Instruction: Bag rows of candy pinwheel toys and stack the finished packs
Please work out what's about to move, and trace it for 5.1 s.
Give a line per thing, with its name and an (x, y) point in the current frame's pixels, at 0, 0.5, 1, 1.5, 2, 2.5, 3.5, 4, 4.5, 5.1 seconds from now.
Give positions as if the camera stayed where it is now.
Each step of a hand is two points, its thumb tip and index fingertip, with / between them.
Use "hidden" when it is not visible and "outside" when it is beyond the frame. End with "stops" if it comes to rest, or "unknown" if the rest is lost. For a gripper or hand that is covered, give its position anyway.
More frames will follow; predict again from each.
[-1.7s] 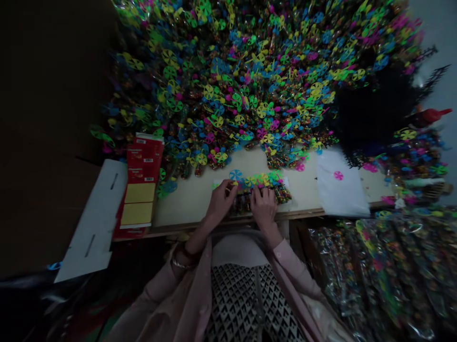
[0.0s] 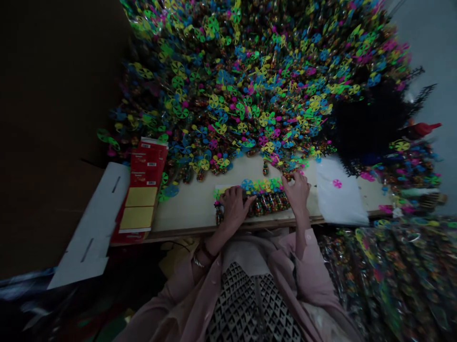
yellow pinwheel candy toy: (266, 164) (266, 164) (266, 164) (266, 164) (264, 165) (229, 181) (239, 203) hidden hidden hidden
pink pinwheel candy toy: (285, 172) (288, 180) (288, 180) (288, 180) (289, 179) (289, 193) hidden hidden hidden hidden
left hand: (254, 197)/(244, 192) (251, 208)/(247, 199) (240, 203)/(246, 200) (241, 203)/(246, 200) (261, 169)/(260, 168) (238, 186)/(235, 172) (235, 212)/(233, 198) (239, 203)/(236, 192) (291, 169)/(297, 169) (221, 194)/(213, 188)
right hand: (284, 178)/(288, 177) (263, 205)/(263, 205) (255, 200)/(256, 198) (248, 213)/(243, 199) (293, 188)/(298, 183) (289, 202)/(291, 191) (244, 212)/(242, 205) unknown

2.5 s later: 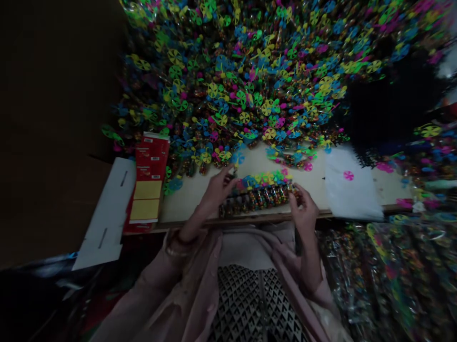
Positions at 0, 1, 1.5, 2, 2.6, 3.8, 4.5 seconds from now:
yellow pinwheel candy toy: (230, 175) (241, 197) hidden hidden hidden hidden hidden
pink pinwheel candy toy: hidden hidden hidden hidden (216, 185) (222, 201) (223, 200)
green pinwheel candy toy: hidden hidden hidden hidden (312, 168) (279, 159) (279, 159)
left hand: (238, 179)/(236, 165) (236, 205)/(235, 191) (239, 197)/(237, 186) (296, 161)/(302, 161) (220, 188)/(213, 182) (218, 206)/(210, 193) (220, 205)/(213, 192)
right hand: (292, 196)/(295, 185) (245, 206)/(242, 199) unknown

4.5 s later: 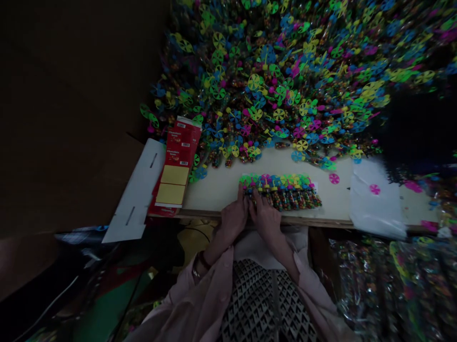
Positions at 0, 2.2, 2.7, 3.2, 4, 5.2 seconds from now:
row of candy pinwheel toys: (279, 193) (281, 188) (276, 187) (283, 188) hidden (312, 197)
white cardboard strip: (281, 186) (278, 186) (274, 186) (279, 189) hidden (305, 202)
clear plastic bag: hidden hidden hidden hidden (380, 200) (388, 224)
left hand: (247, 200)/(239, 185) (261, 182)/(240, 166) unknown
right hand: (251, 202)/(254, 189) (338, 203)/(328, 201) (327, 195)/(324, 200) (337, 200)/(332, 199) (380, 203)/(385, 203) (358, 229)/(348, 232)

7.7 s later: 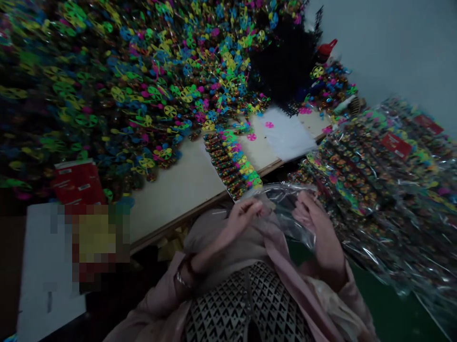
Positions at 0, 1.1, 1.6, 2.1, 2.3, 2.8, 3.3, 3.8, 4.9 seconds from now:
row of candy pinwheel toys: (233, 163) (233, 163) (233, 163) (233, 163) (224, 171) (211, 155) (197, 130) (151, 133) (199, 182)
white cardboard strip: (230, 167) (230, 167) (230, 167) (230, 167) (221, 175) (206, 155) (180, 99) (74, 36) (303, 115)
clear plastic bag: (284, 209) (258, 228) (254, 224) (250, 211) (245, 197) (236, 183) (225, 162) (169, 133) (209, 178)
left hand: (268, 206)/(265, 217) (231, 236)/(237, 237) (232, 227)/(240, 228) (225, 212)/(229, 217) (218, 186)/(219, 194) (207, 162)/(212, 167) (187, 136)/(194, 147) (47, 88)/(89, 110) unknown
right hand: (303, 198)/(301, 205) (269, 212)/(269, 222) (265, 222)/(264, 225) (267, 187)/(264, 194) (255, 168)/(257, 176) (233, 149)/(235, 156) (235, 116)/(233, 112) (140, 36)/(166, 51) (341, 101)/(343, 98)

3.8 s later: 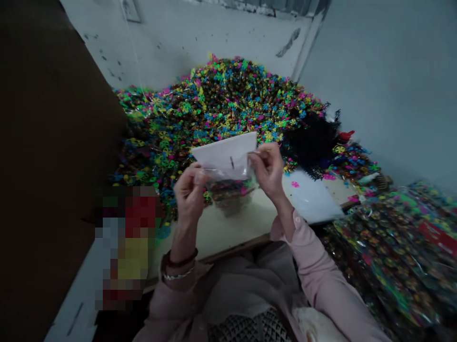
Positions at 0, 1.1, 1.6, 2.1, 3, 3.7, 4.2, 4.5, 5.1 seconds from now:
row of candy pinwheel toys: (231, 195) (229, 224) (229, 224) (229, 224) (244, 215) (242, 214) (241, 215) (242, 212) (232, 219)
white cardboard strip: (227, 157) (332, 187) (285, 173) stops
clear plastic bag: (231, 188) (238, 222) (238, 222) (251, 217) (251, 213) (247, 212) (250, 213) (249, 211) (235, 221)
right hand: (252, 155)/(257, 157) (369, 185)/(370, 181) (293, 192)/(297, 192) (280, 194)/(280, 196) (274, 185)/(274, 189) (268, 185)/(269, 183) (294, 184)/(291, 186) (397, 226)/(380, 210) (268, 223)/(266, 223)

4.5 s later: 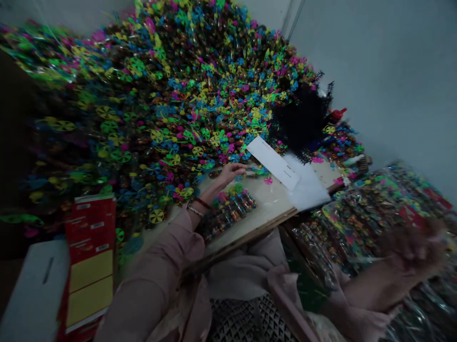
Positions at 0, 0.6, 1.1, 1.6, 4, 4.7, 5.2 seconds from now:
row of candy pinwheel toys: (228, 211) (218, 220) (218, 217) (222, 215) (235, 217) stops
clear plastic bag: (237, 208) (222, 221) (221, 219) (225, 218) (238, 223) stops
yellow sheet with red labels: (91, 256) (91, 256) (91, 256) (91, 256) hidden (188, 250) (231, 238)
left hand: (245, 171)/(246, 168) (229, 183)/(231, 184) (222, 189)/(226, 190) (246, 194)/(238, 191) unknown
right hand: (401, 227)/(382, 207) (259, 222)/(256, 221) (244, 235)/(237, 227) (243, 229)/(248, 216) (286, 253)/(284, 246) (191, 242)/(201, 210) (231, 206)/(242, 184)

